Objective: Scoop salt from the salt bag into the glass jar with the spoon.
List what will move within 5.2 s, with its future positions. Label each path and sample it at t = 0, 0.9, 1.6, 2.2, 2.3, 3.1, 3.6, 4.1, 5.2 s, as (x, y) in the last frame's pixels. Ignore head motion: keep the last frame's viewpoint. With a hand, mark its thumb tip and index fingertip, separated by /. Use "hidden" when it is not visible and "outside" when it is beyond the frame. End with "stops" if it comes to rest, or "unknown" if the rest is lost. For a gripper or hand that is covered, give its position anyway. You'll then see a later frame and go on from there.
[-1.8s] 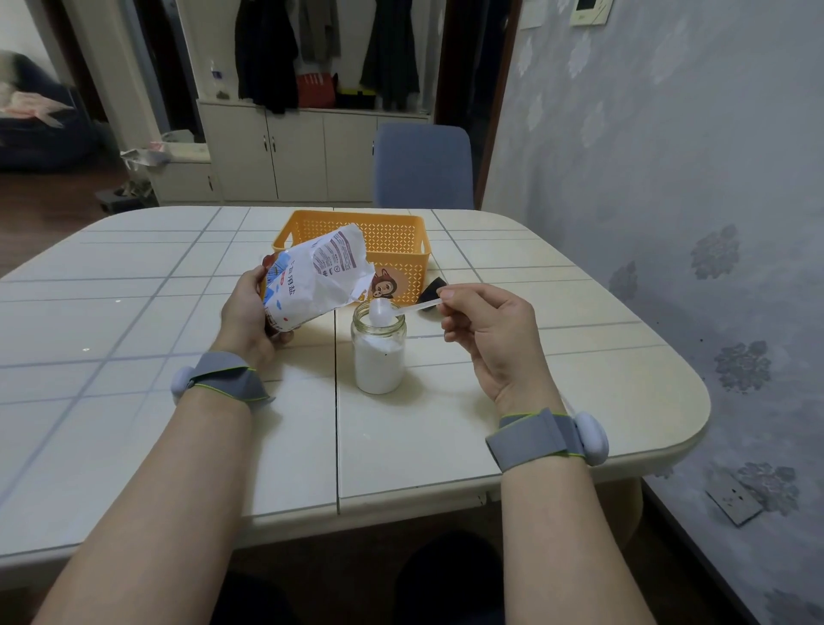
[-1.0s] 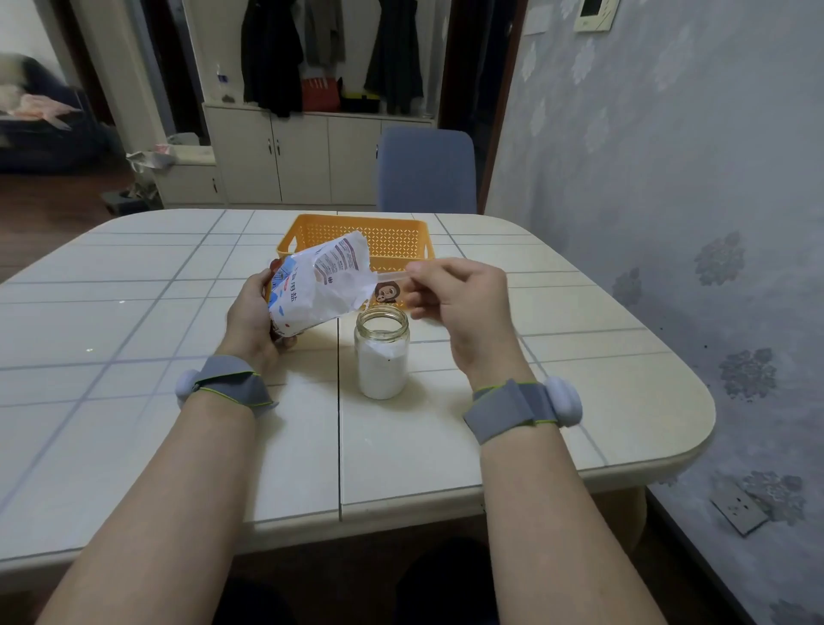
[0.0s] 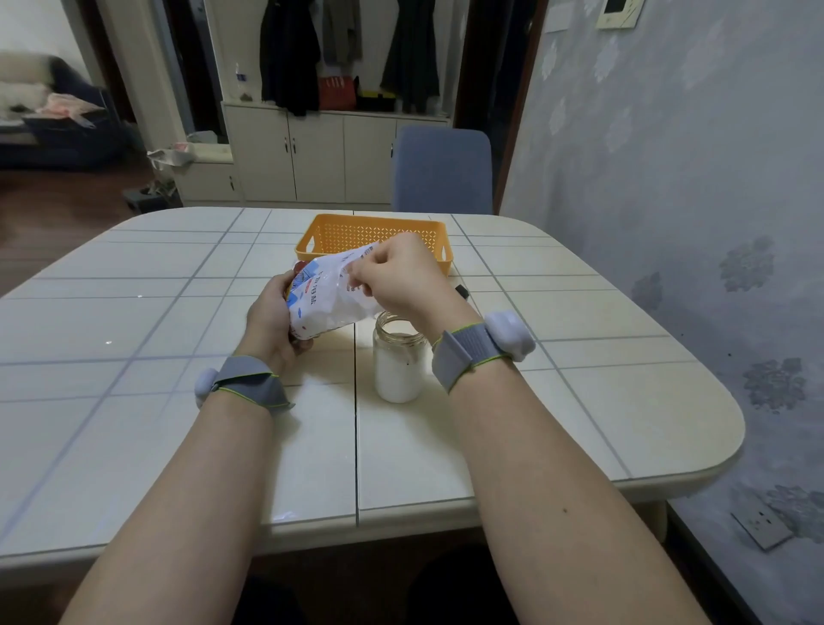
white and blue salt bag: (327, 292) (337, 286) (336, 284) (336, 285) (336, 286) (333, 282) (322, 269) (315, 276) (338, 285)
translucent plastic spoon: hidden (406, 287) (428, 309) (428, 315) (428, 316) hidden hidden hidden hidden
left hand: (304, 271)/(316, 285) (302, 272)/(315, 284) (298, 270)/(315, 283) (301, 272)/(313, 286) (301, 271)/(315, 284) (297, 268)/(313, 279) (287, 256)/(311, 271) (278, 251)/(299, 254) (307, 270)/(321, 288)
right hand: (362, 274)/(354, 298) (449, 278)/(446, 297) (473, 296)/(468, 314) (467, 300)/(462, 305) (467, 302)/(463, 305) (391, 250)/(386, 266) (370, 232)/(368, 253) (360, 249)/(371, 264) (380, 250)/(381, 285)

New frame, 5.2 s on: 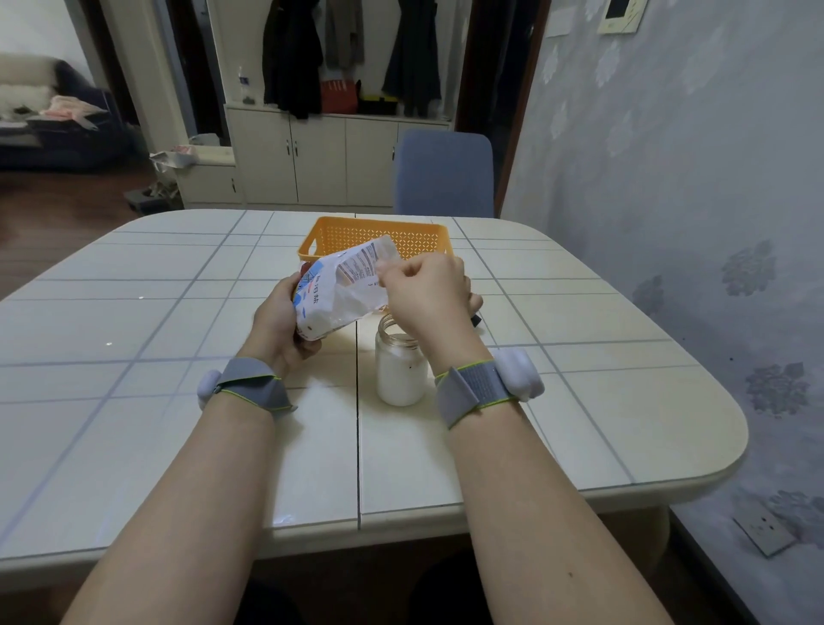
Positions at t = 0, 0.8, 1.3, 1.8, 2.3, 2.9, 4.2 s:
white and blue salt bag: (341, 287) (342, 284) (328, 275) (334, 278) (338, 279) (342, 283) (329, 300)
translucent plastic spoon: hidden (411, 281) (432, 300) (431, 322) (428, 317) (413, 266) hidden
left hand: (310, 273)/(324, 291) (305, 273)/(321, 287) (292, 277)/(301, 292) (296, 277)/(308, 291) (300, 280)/(311, 293) (303, 273)/(317, 290) (309, 272)/(327, 297)
right hand: (384, 253)/(384, 288) (458, 269)/(452, 306) (485, 287)/(475, 310) (476, 301)/(467, 313) (472, 311)/(467, 313) (447, 257)/(439, 269) (378, 278)/(374, 298)

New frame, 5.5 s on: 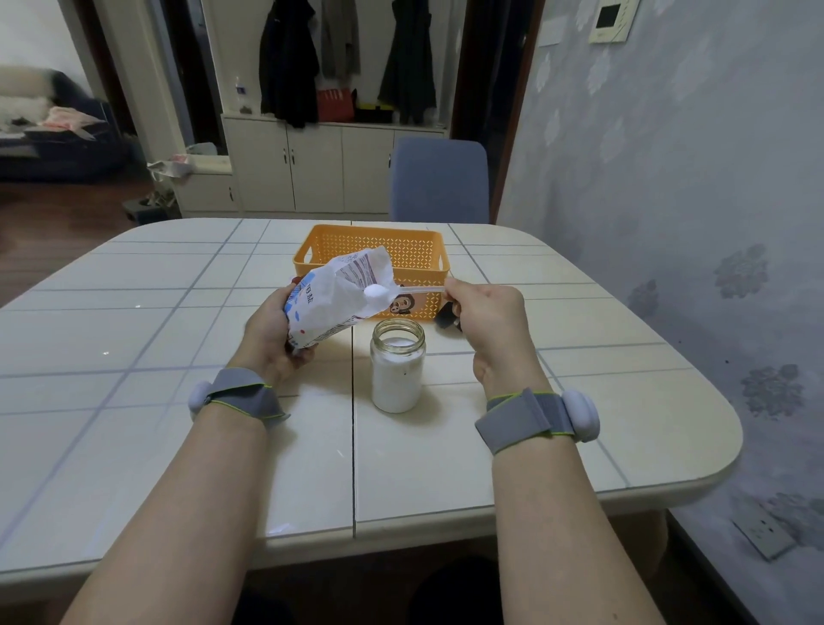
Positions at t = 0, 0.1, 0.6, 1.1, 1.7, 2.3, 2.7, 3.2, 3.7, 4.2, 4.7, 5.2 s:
white and blue salt bag: (335, 296) (335, 294) (331, 286) (336, 288) (336, 291) (326, 275) (317, 273) (311, 281) (314, 292) (334, 292) (334, 287) (326, 281)
translucent plastic spoon: (403, 290) (410, 289) (428, 313) (425, 324) (421, 318) hidden hidden hidden hidden hidden (394, 282) (419, 284)
left hand: (304, 285)/(316, 298) (301, 286)/(314, 300) (294, 289)/(304, 303) (299, 288)/(310, 302) (299, 288)/(313, 301) (288, 278)/(316, 283) (277, 264)/(315, 279) (287, 271)/(306, 283) (297, 272)/(316, 285) (300, 270)/(316, 289) (291, 273)/(310, 291) (282, 276)/(303, 293)
right hand: (443, 278)/(437, 307) (457, 278)/(453, 303) (477, 298)/(471, 317) (460, 302)/(456, 309) (466, 305)/(460, 305) (381, 239)/(382, 261) (358, 244)/(356, 259) (343, 260)/(355, 270) (319, 292)/(333, 302) (373, 261)/(374, 289) (418, 269)/(413, 306) (471, 271)/(464, 292)

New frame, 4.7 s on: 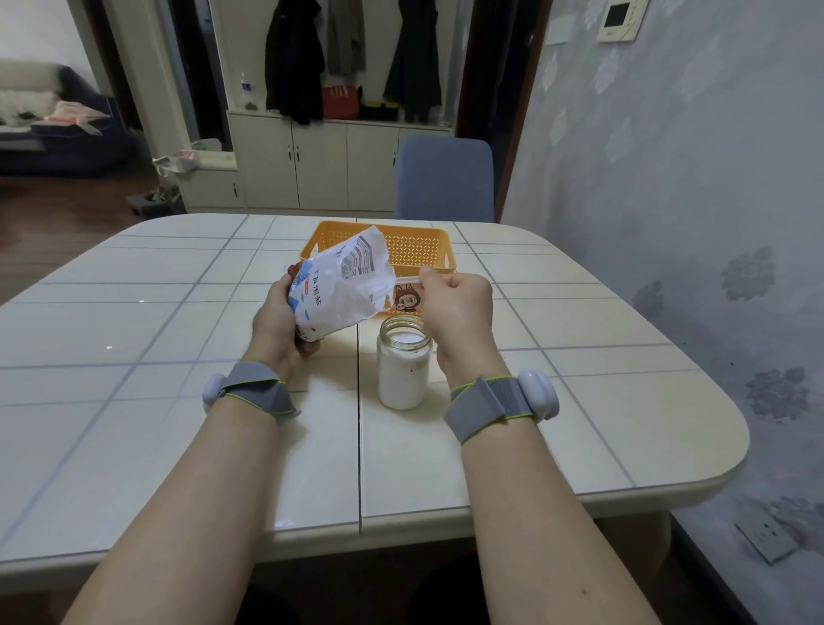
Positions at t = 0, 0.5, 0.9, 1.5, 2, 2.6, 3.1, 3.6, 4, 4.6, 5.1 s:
white and blue salt bag: (340, 283) (333, 278) (330, 278) (331, 279) (334, 283) (333, 295) (333, 305) (344, 288) (345, 287) (336, 280) (338, 280)
translucent plastic spoon: (402, 280) (427, 282) (424, 312) (429, 319) (433, 294) hidden hidden (401, 281) (403, 281) (424, 300) (428, 317)
right hand: (425, 267)/(420, 303) (479, 269)/(472, 290) (475, 286)/(468, 308) (471, 304)/(466, 309) (484, 280)/(478, 291) (358, 276)/(347, 286) (369, 299)/(356, 322) (421, 284)/(428, 296) (444, 282)/(446, 286) (471, 287)/(473, 299) (470, 299)/(465, 305)

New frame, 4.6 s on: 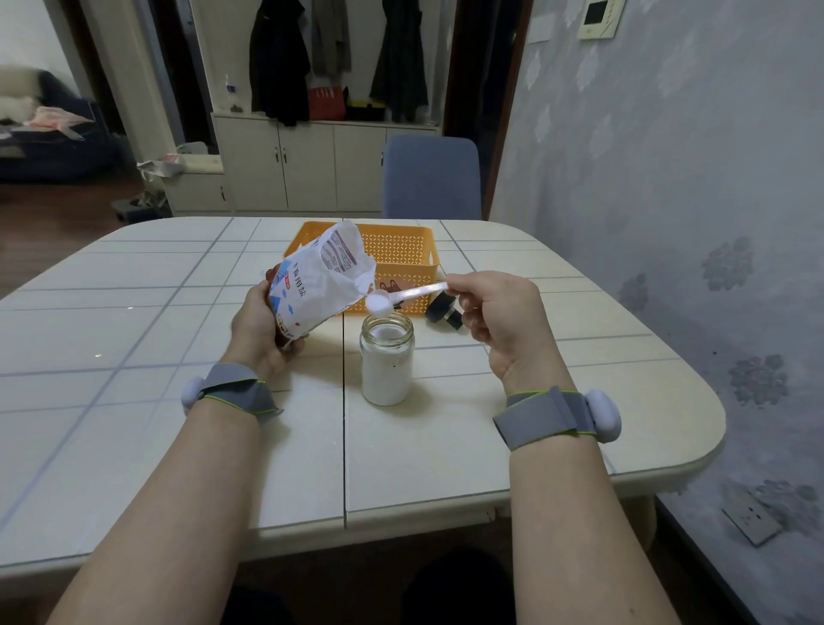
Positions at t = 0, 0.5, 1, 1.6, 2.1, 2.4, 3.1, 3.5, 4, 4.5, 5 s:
white and blue salt bag: (319, 278) (321, 279) (322, 278) (327, 285) (314, 299) (313, 301) (332, 288) (333, 288) (321, 280) stops
translucent plastic spoon: (404, 295) (409, 313) (412, 310) (384, 258) hidden hidden hidden (388, 279) (417, 283) (408, 314) (415, 313)
left hand: (276, 281)/(298, 292) (276, 279)/(300, 290) (276, 278)/(301, 290) (283, 272)/(304, 290) (273, 268)/(302, 287) (278, 268)/(305, 287) (291, 279)/(304, 295) (294, 283)/(309, 296) (283, 285)/(298, 296) stops
right hand: (450, 282)/(452, 294) (449, 294)/(445, 300) (456, 293)/(448, 292) (418, 246)/(409, 256) (340, 284)/(322, 310) (338, 287)/(344, 311) (379, 272)/(386, 277) (420, 277)/(424, 290) (464, 275)/(460, 290) (450, 298)/(446, 305) (458, 303)/(454, 301)

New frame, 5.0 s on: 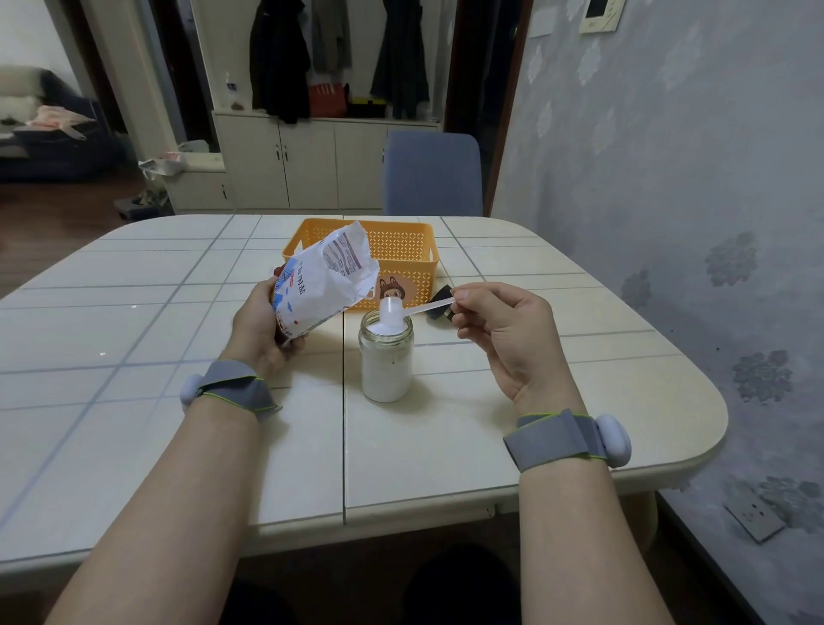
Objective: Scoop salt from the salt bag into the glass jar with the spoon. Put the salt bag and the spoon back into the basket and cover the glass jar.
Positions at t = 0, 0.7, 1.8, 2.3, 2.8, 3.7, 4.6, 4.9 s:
white and blue salt bag: (324, 278) (323, 278) (326, 248) (350, 174) (331, 224) (319, 228) (306, 233) (305, 233)
translucent plastic spoon: (415, 309) (416, 286) hidden hidden hidden (331, 183) (349, 247) hidden
left hand: (284, 284)/(300, 293) (285, 283)/(300, 293) (288, 255)/(315, 266) (301, 236)/(293, 231) (311, 253)/(307, 219) (310, 216)/(295, 212) (288, 229)/(283, 214) (293, 232)/(278, 207)
right hand: (457, 299)/(453, 297) (463, 284)/(459, 282) (357, 207)/(359, 215) (377, 126)/(372, 137) (348, 171)/(347, 171) (356, 168)/(352, 177) (366, 222)/(368, 223) (363, 255)/(370, 248)

